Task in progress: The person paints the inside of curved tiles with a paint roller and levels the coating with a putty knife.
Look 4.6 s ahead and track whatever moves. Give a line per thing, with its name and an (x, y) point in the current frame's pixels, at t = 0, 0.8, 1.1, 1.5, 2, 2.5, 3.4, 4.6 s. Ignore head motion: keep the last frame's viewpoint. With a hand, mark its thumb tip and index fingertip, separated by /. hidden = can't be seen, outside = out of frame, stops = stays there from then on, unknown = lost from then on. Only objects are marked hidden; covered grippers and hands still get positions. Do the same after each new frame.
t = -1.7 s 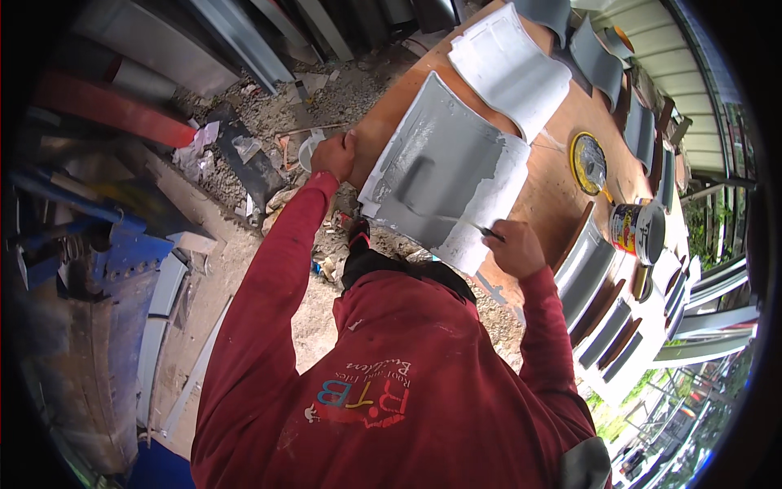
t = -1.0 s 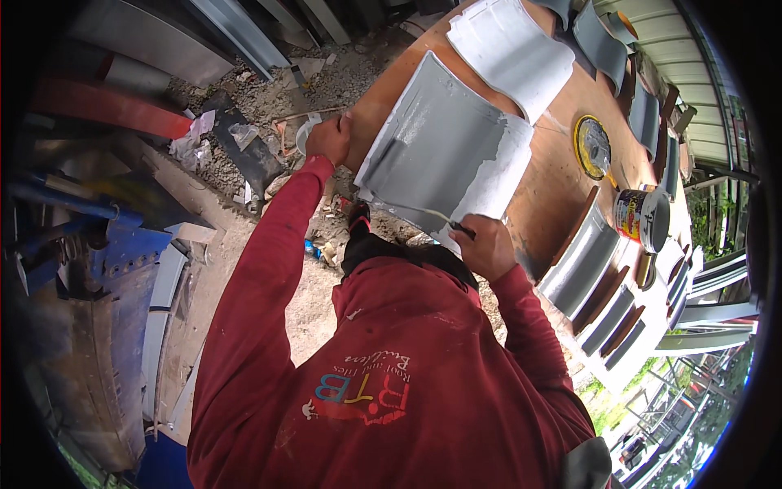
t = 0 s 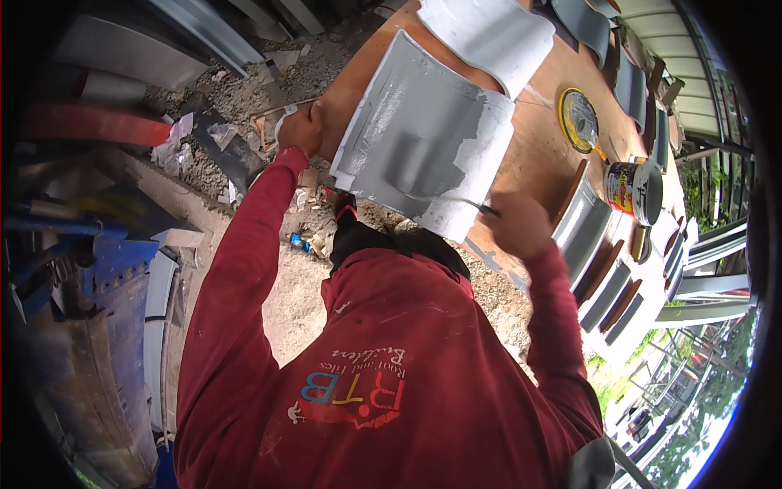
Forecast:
small paint roller: (437, 198) (456, 177) (532, 224) (445, 230) (384, 208) (370, 210) (396, 231) (482, 170)
right hand: (487, 218)/(499, 218) (508, 206)/(517, 208) (562, 255)/(567, 255) (490, 271)/(495, 264) (429, 235)/(436, 237) (415, 243)/(421, 244) (457, 258)/(456, 258) (528, 199)/(530, 200)

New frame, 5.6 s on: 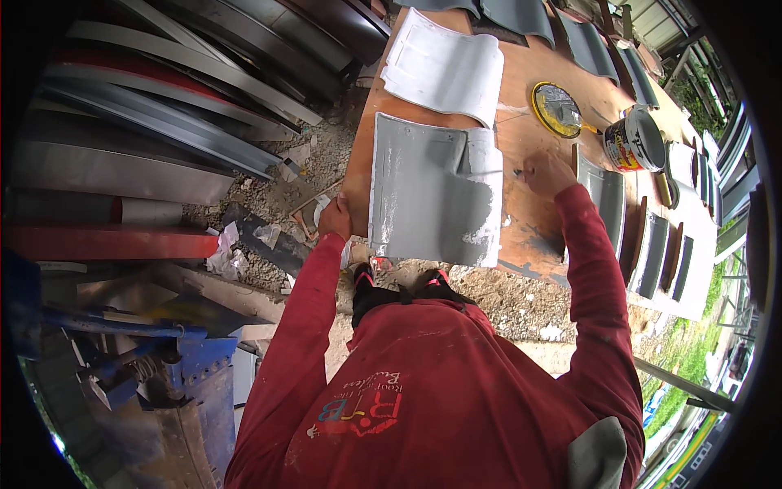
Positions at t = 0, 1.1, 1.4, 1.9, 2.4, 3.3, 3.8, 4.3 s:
small paint roller: (479, 172) (476, 202) (421, 184) (511, 216) (503, 187) (492, 182) (492, 186) (491, 291)
right hand: (524, 174)/(530, 177) (520, 198)/(526, 201) (476, 183)/(482, 183) (539, 261)/(539, 247) (493, 223)/(488, 218) (482, 219)/(481, 214) (482, 224)/(476, 220) (486, 330)/(482, 320)

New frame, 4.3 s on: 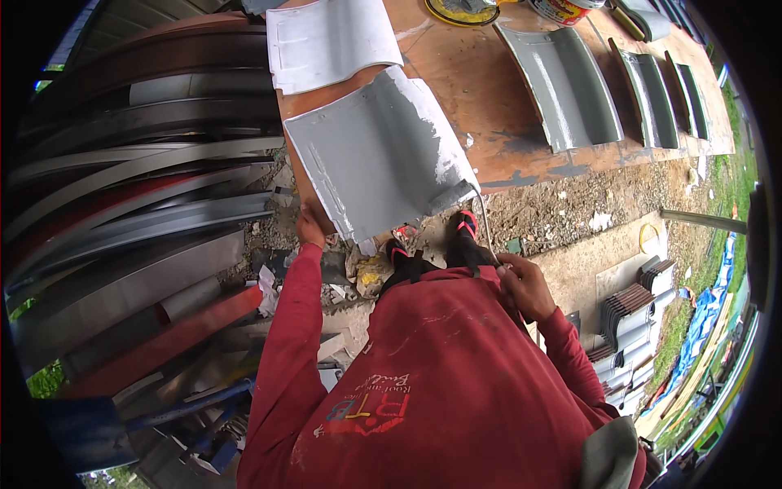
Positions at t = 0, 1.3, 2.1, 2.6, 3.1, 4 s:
small paint roller: (485, 220) (490, 224) (531, 181) (463, 133) (495, 171) (429, 73)
left hand: (302, 202)/(307, 203) (300, 202)/(305, 202) (299, 199)/(308, 205) (299, 202)/(309, 200) (315, 210)/(318, 211) (324, 201)/(320, 207)
right hand: (497, 263)/(492, 253) (523, 266)/(517, 254) (565, 211)/(558, 208) (482, 177)/(475, 180) (519, 204)/(508, 209) (441, 114)/(444, 120)

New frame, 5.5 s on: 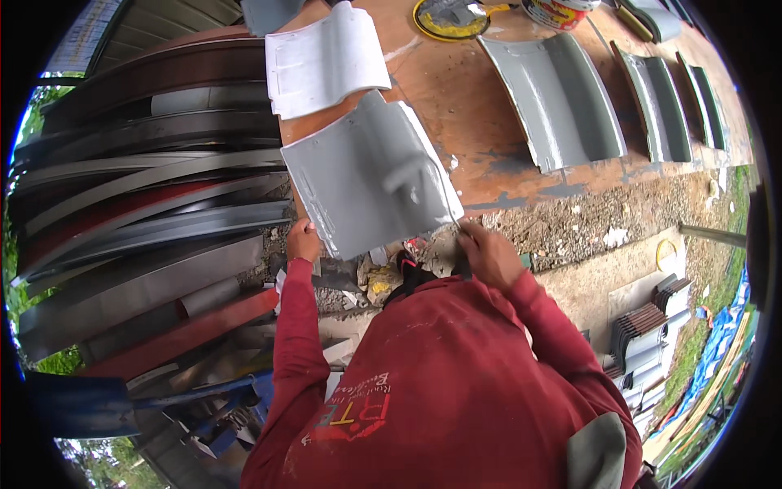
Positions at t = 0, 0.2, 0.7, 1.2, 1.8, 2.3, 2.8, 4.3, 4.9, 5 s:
small paint roller: (437, 181) (430, 175) (422, 191) (395, 210) (494, 205) (472, 194) (467, 186) (453, 151) (475, 193) (486, 211)
right hand: (465, 239)/(462, 229) (464, 234)/(462, 223) (478, 235)/(472, 223) (446, 216)/(445, 216) (536, 257)/(526, 255) (501, 235)/(490, 242) (498, 222)/(490, 234) (474, 192)/(467, 196) (507, 240)/(499, 246) (517, 249)/(508, 256)

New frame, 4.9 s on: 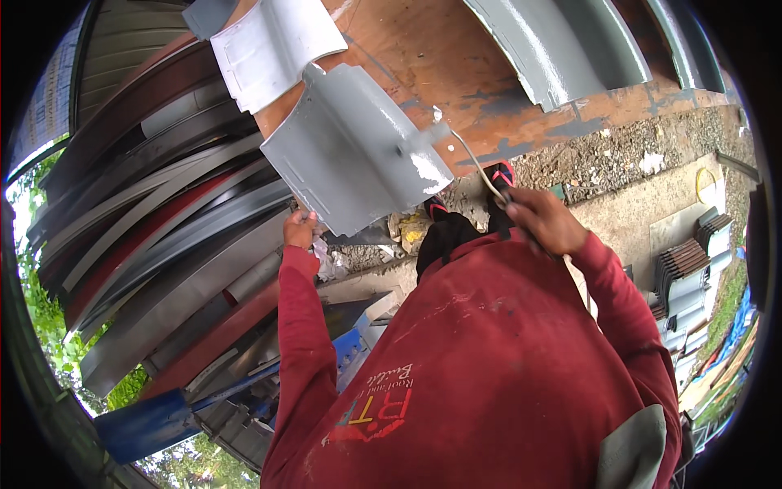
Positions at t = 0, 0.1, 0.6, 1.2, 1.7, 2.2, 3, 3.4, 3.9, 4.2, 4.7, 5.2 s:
small paint roller: (468, 152) (485, 171) (445, 120) (456, 130) (505, 173) (488, 170) (495, 154) (479, 171) (445, 129) (473, 169) (485, 186) (446, 136)
right hand: (512, 205)/(505, 211) (525, 215)/(517, 222) (482, 157)/(477, 164) (494, 171)/(492, 181) (562, 219)/(551, 209) (557, 200)/(544, 188) (562, 179)/(551, 169) (535, 226)/(526, 215) (484, 182)/(479, 185) (516, 230)/(511, 224) (525, 244)/(517, 229) (485, 195)/(482, 182)

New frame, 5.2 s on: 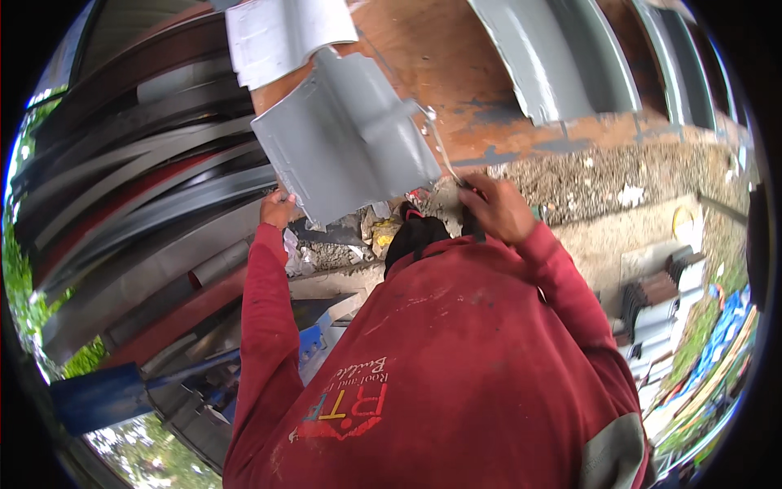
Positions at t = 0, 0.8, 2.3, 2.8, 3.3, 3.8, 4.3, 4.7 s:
small paint roller: (435, 134) (366, 171) (326, 151) (400, 93) (345, 117) (377, 85) (326, 109) (326, 120)
left hand: (293, 194)/(293, 195) (318, 223)/(330, 231) (286, 168)/(284, 170) (285, 170)/(288, 173) (289, 171)/(297, 173) (288, 164)/(295, 170) (283, 171)/(293, 178) (283, 170)/(293, 177)
right hand: (465, 195)/(463, 183) (418, 170)/(421, 168) (371, 142)/(368, 135) (447, 80)/(448, 72) (383, 103)/(383, 94) (421, 69)/(420, 61) (368, 84)/(370, 77) (359, 95)/(366, 91)

